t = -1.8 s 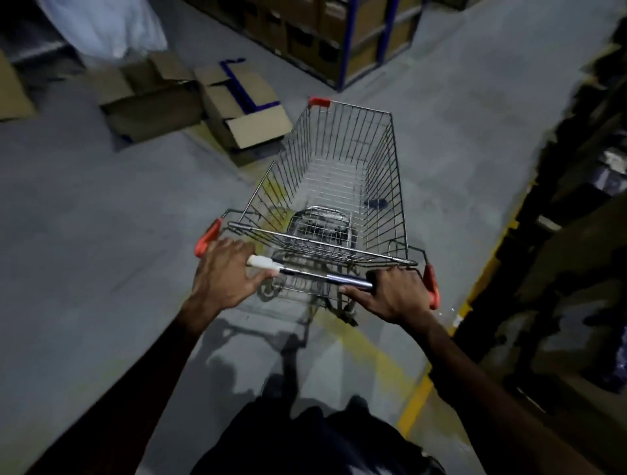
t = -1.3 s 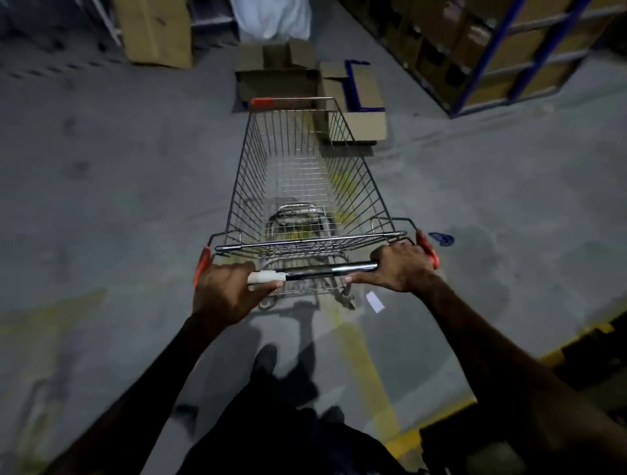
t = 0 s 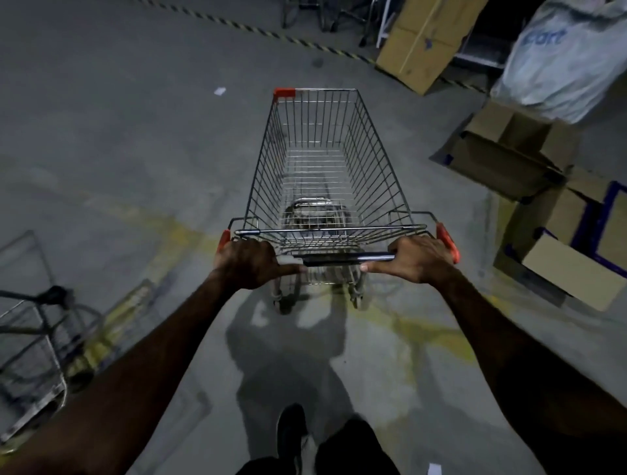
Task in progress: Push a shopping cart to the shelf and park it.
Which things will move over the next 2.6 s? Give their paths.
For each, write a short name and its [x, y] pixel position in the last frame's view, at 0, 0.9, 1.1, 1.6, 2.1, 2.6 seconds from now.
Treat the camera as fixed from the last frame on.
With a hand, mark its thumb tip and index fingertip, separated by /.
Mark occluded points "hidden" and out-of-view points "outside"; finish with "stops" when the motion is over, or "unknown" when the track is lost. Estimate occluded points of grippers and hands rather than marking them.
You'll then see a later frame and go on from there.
wire shopping cart with white-labelled handle: [318, 191] [315, 68] [301, 46] outside outside outside
left hand: [305, 266]/[262, 273] [314, 116]/[281, 140] [305, 87]/[273, 110] [289, 33]/[264, 59] outside/[260, 6] outside
right hand: [360, 262]/[398, 268] [348, 106]/[373, 116] [336, 80]/[358, 95] [317, 21]/[325, 33] outside outside

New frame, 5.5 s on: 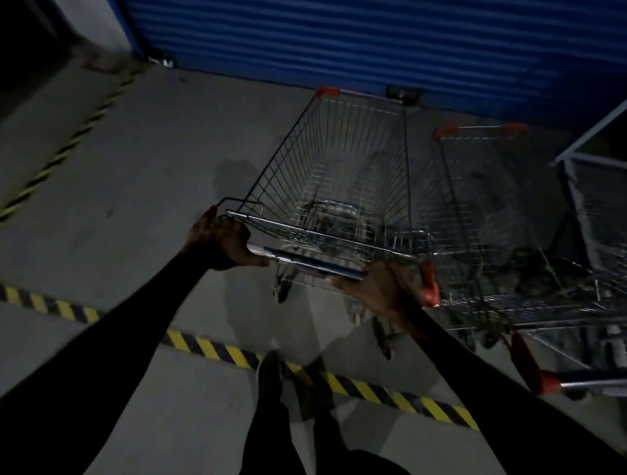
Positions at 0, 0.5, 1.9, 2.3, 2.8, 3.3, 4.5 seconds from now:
wire shopping cart with white-labelled handle: [335, 201] [314, 117] [253, 174] [253, 174] [253, 174] hidden hidden
left hand: [271, 259]/[241, 236] [270, 179]/[249, 177] [268, 336]/[292, 301] outside outside unknown
right hand: [330, 276]/[361, 284] [308, 199]/[337, 223] [300, 380]/[344, 376] outside unknown

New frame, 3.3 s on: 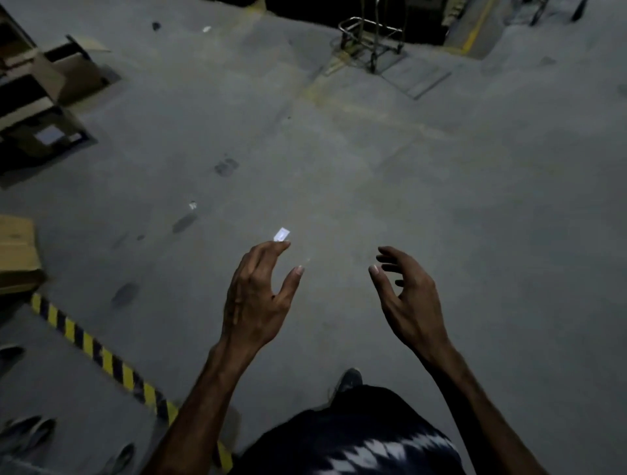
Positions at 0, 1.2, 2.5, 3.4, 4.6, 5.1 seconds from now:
wire shopping cart with two red front corners: [372, 27] [372, 27] [372, 27] [372, 27] outside [367, 4]
left hand: [296, 264]/[287, 243] [411, 39]/[405, 39] outside outside outside outside
right hand: [374, 263]/[381, 247] [462, 36]/[466, 45] outside outside outside outside

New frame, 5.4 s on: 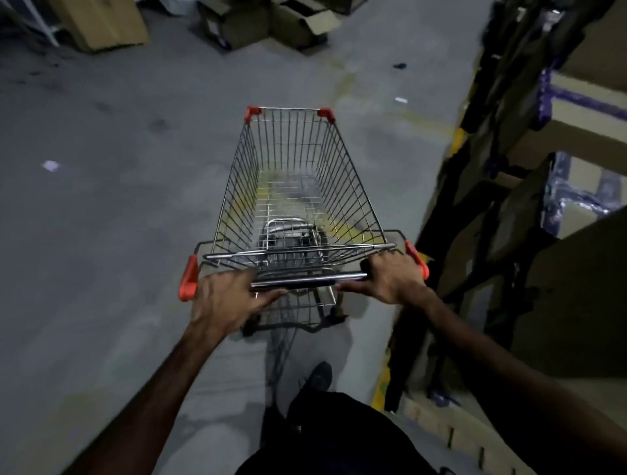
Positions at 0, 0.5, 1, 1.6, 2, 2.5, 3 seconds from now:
wire shopping cart with two red front corners: [294, 211] [209, 235] [151, 256] [86, 228] [49, 207] outside outside
left hand: [285, 289]/[251, 291] [263, 315]/[222, 341] [217, 308]/[189, 347] [100, 237]/[93, 296] [42, 193]/[40, 243] outside outside
right hand: [337, 286]/[376, 281] [308, 277]/[336, 254] [251, 262]/[279, 241] [138, 207]/[178, 195] [77, 167]/[120, 159] outside/[36, 107] outside

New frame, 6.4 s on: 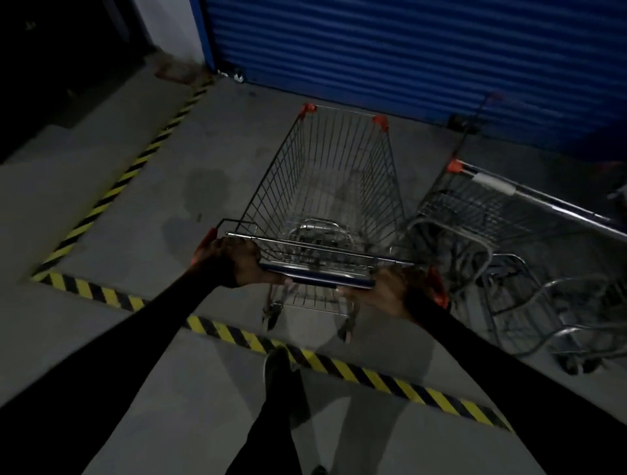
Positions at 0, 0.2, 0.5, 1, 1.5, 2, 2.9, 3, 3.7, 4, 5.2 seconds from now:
wire shopping cart with two red front corners: [325, 211] [323, 164] [324, 127] [342, 122] [374, 160] [374, 160] hidden hidden hidden hidden hidden
right hand: [342, 292]/[375, 300] [347, 234]/[371, 243] [357, 189]/[397, 203] [363, 191]/[387, 205] [370, 192]/[377, 175] [331, 293]/[321, 271] unknown

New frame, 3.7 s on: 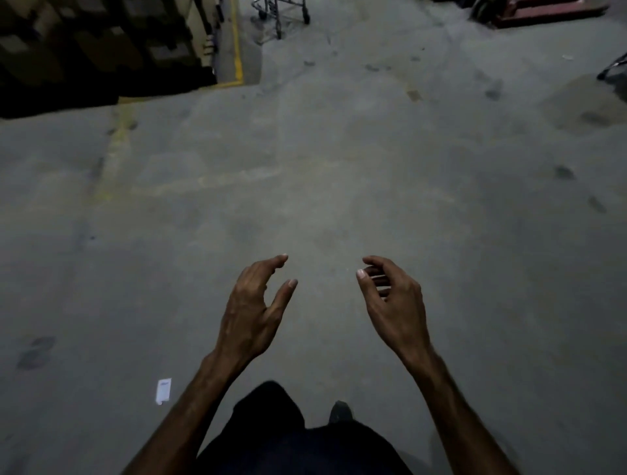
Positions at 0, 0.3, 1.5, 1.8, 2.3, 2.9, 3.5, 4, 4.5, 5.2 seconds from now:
wire shopping cart with one red front corner: [280, 14] [280, 14] [280, 14] [280, 14] [280, 14] [280, 14] [280, 14] [280, 14] outside outside
left hand: [292, 279]/[285, 257] [281, 201]/[276, 192] outside outside outside outside outside outside outside outside
right hand: [362, 271]/[364, 260] [344, 194]/[345, 187] outside outside outside outside outside outside outside outside

